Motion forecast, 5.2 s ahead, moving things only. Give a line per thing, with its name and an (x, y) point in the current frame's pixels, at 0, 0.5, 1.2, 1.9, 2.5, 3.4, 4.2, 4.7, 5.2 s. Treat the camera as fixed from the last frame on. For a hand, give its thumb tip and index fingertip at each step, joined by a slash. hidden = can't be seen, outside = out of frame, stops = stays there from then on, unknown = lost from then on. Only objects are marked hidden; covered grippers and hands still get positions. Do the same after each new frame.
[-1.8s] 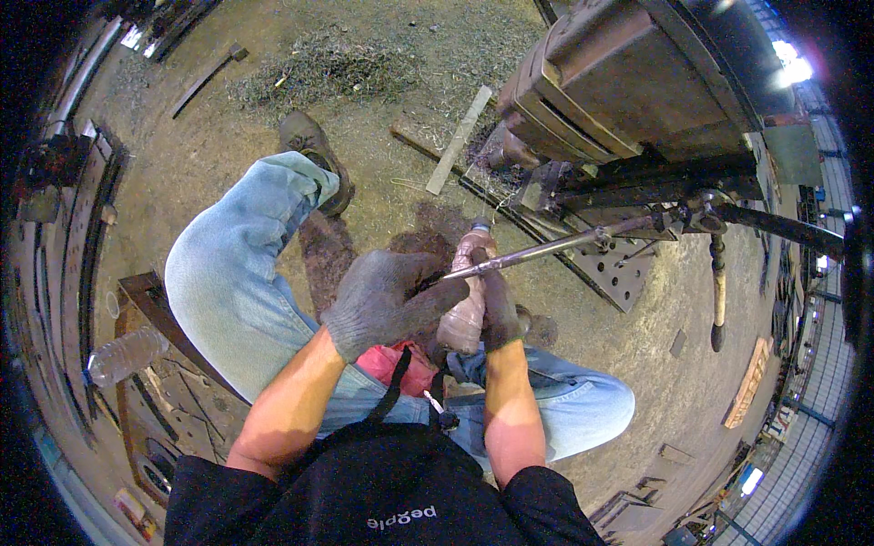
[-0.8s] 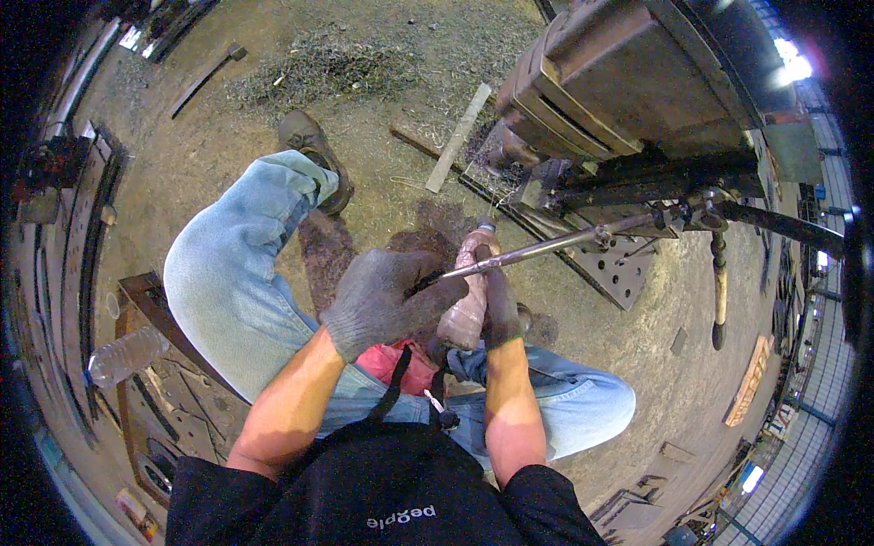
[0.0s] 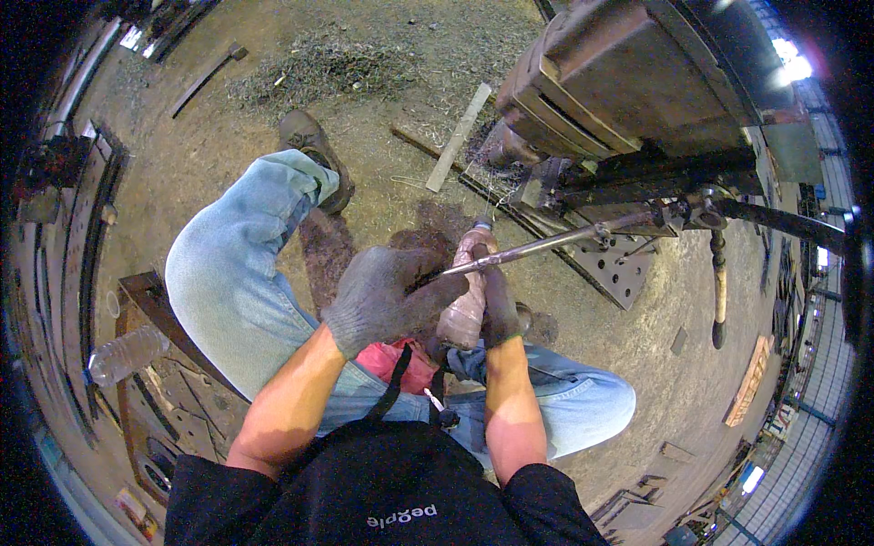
right hand: (482, 252)/(459, 251) (479, 251)/(457, 253) (482, 249)/(458, 249) (487, 249)/(464, 245) (484, 250)/(463, 248) (499, 245)/(481, 235) (485, 247)/(464, 242) (495, 247)/(475, 245) (482, 249)/(465, 244)

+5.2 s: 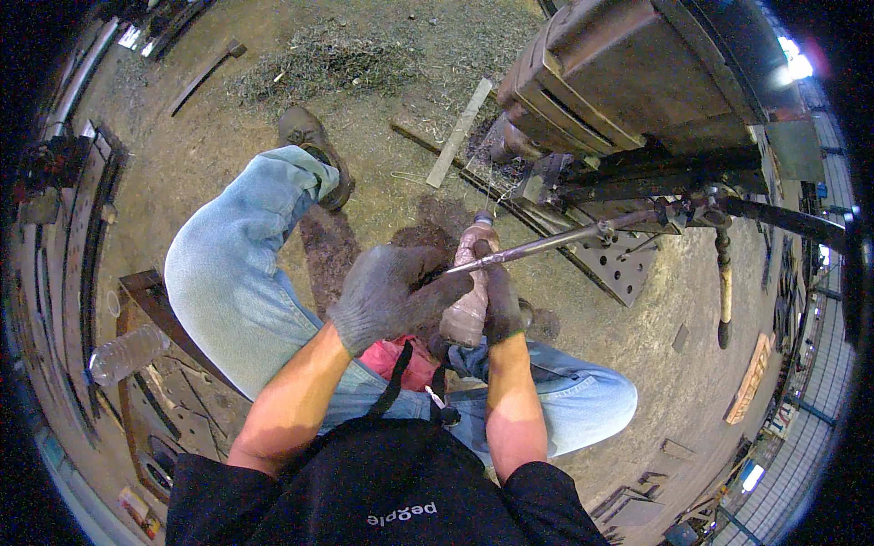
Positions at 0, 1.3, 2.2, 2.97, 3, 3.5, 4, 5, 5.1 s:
plastic squirt bottle of pinkish coolant: (470, 283) (471, 281) (456, 279) (457, 277) (457, 276) (459, 278) (446, 267) (466, 283) (464, 282)
three-spoke drill feed handle: (712, 206) (715, 209) (681, 189) (644, 139) (646, 139) (645, 140) (648, 146) (698, 197) (705, 201)
left hand: (466, 285)/(439, 278) (465, 283)/(436, 279) (440, 267)/(418, 282) (433, 251)/(422, 264) (434, 251)/(423, 263) (433, 249)/(422, 266) (431, 252)/(421, 269) (456, 275)/(435, 276) (460, 281)/(434, 277)
right hand: (484, 246)/(467, 240) (484, 247)/(465, 249) (470, 244)/(458, 238) (473, 234)/(453, 238) (473, 232)/(452, 238) (478, 234)/(454, 242) (459, 233)/(460, 231) (483, 238)/(463, 239) (482, 240)/(462, 241)

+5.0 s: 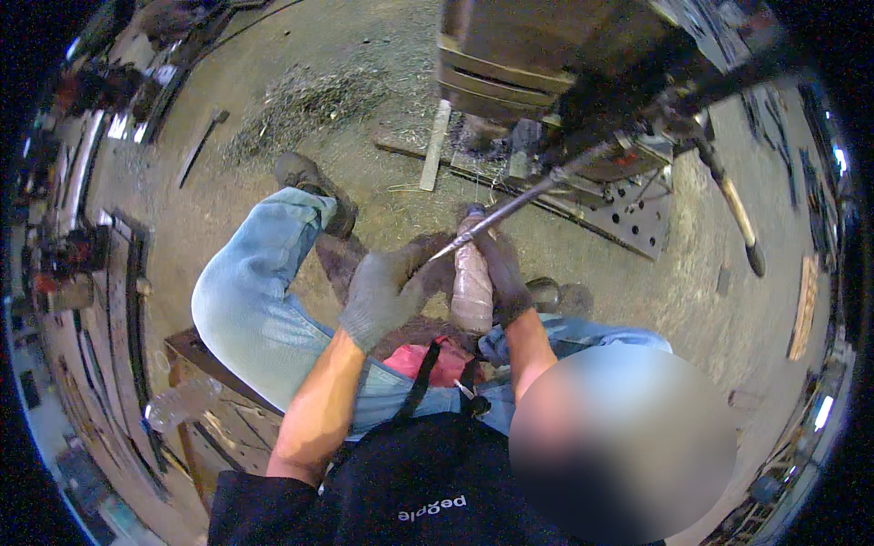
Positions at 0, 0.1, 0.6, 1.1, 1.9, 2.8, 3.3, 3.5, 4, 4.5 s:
left hand: (443, 265)/(429, 271) (448, 269)/(429, 272) (464, 268)/(442, 276) (459, 267)/(436, 278) (459, 268)/(448, 255) (461, 269)/(453, 249) (470, 269)/(448, 276) stops

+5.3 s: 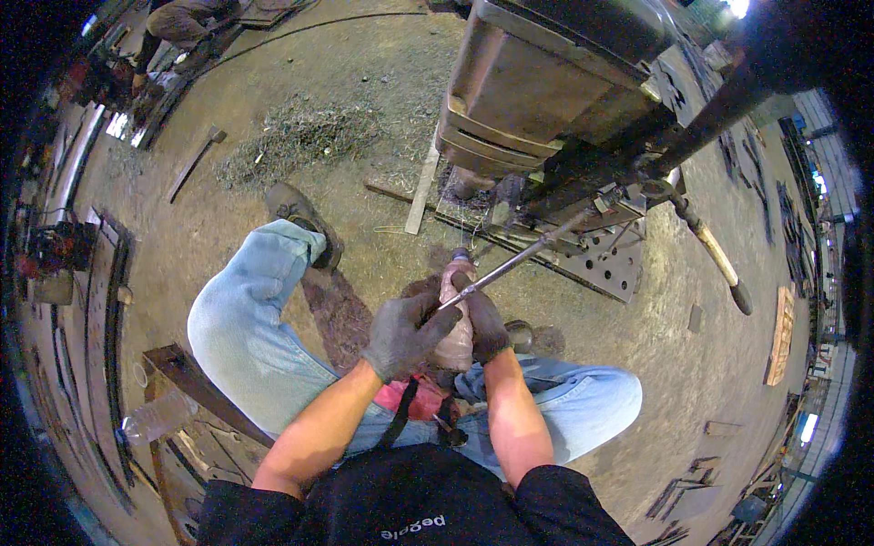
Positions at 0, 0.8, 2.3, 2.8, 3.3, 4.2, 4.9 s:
plastic squirt bottle of pinkish coolant: (455, 314) (455, 315) (459, 312) (456, 325) (458, 326) (450, 304) (433, 312)
three-spoke drill feed handle: (642, 184) (640, 182) (653, 180) (668, 190) (647, 171) (663, 179) (614, 139)
left hand: (455, 313)/(442, 309) (460, 315)/(442, 314) (462, 303)/(446, 296) (489, 19)/outside (360, 211)/(348, 204) (523, 79)/(508, 68) (785, 287)/(778, 275)
right hand: (456, 281)/(442, 282) (464, 281)/(446, 281) (456, 288)/(451, 281) (459, 280)/(452, 286) (460, 282)/(448, 286) (428, 304)/(440, 289) (763, 424)/(761, 402)

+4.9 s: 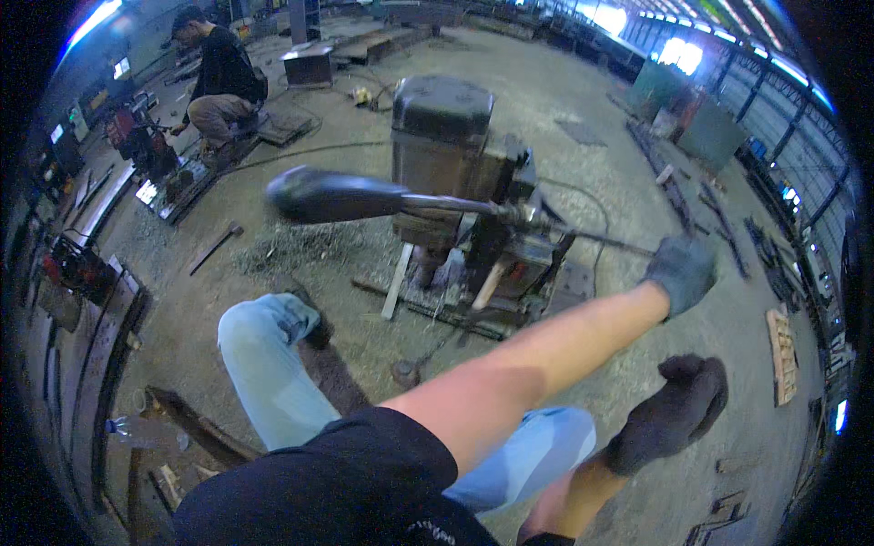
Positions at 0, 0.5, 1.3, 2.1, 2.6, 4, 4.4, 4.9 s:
three-spoke drill feed handle: (526, 216) (538, 223) (549, 223) (587, 257) (569, 234) (584, 236) (596, 247) (594, 241)
pale flat metal strip: (397, 280) (397, 280) (397, 280) (414, 281) (368, 271) (387, 286) stops
left hand: (707, 272)/(700, 268) (517, 350)/(521, 342) (364, 246)/(348, 207) (415, 314)/(406, 315) (410, 304)/(407, 310) (390, 336)/(386, 326) (407, 331)/(400, 328) (392, 349)/(395, 339)
right hand: (703, 370)/(698, 358) (655, 384)/(662, 368) (512, 319)/(503, 333) (506, 346)/(496, 358) (503, 335)/(496, 346) stops

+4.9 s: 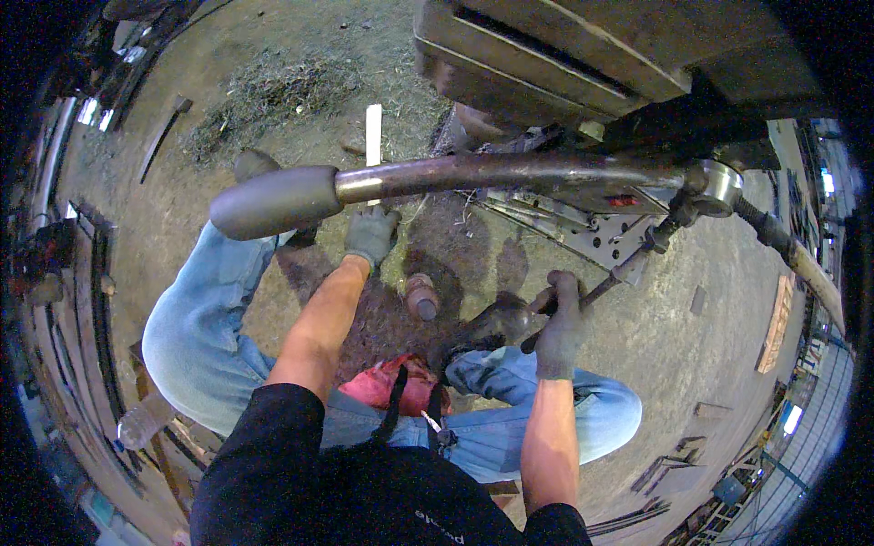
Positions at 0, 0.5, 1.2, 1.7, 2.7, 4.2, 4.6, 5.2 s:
three-spoke drill feed handle: (714, 187) (706, 183) (702, 179) (705, 181) (704, 181) (705, 188) (684, 155) (721, 341)
left hand: (389, 230)/(393, 215) (385, 209)/(378, 204) (415, 185)/(404, 179) (435, 175)/(425, 164) (436, 181)/(427, 168) (389, 170)/(381, 168) (293, 94)/(289, 103) unknown
right hand: (564, 274)/(549, 280) (564, 275)/(549, 282) (564, 275)/(552, 281) (567, 276)/(553, 282) (567, 274)/(551, 282) (562, 278)/(552, 286) (665, 297)/(668, 307) (698, 327)/(701, 269)

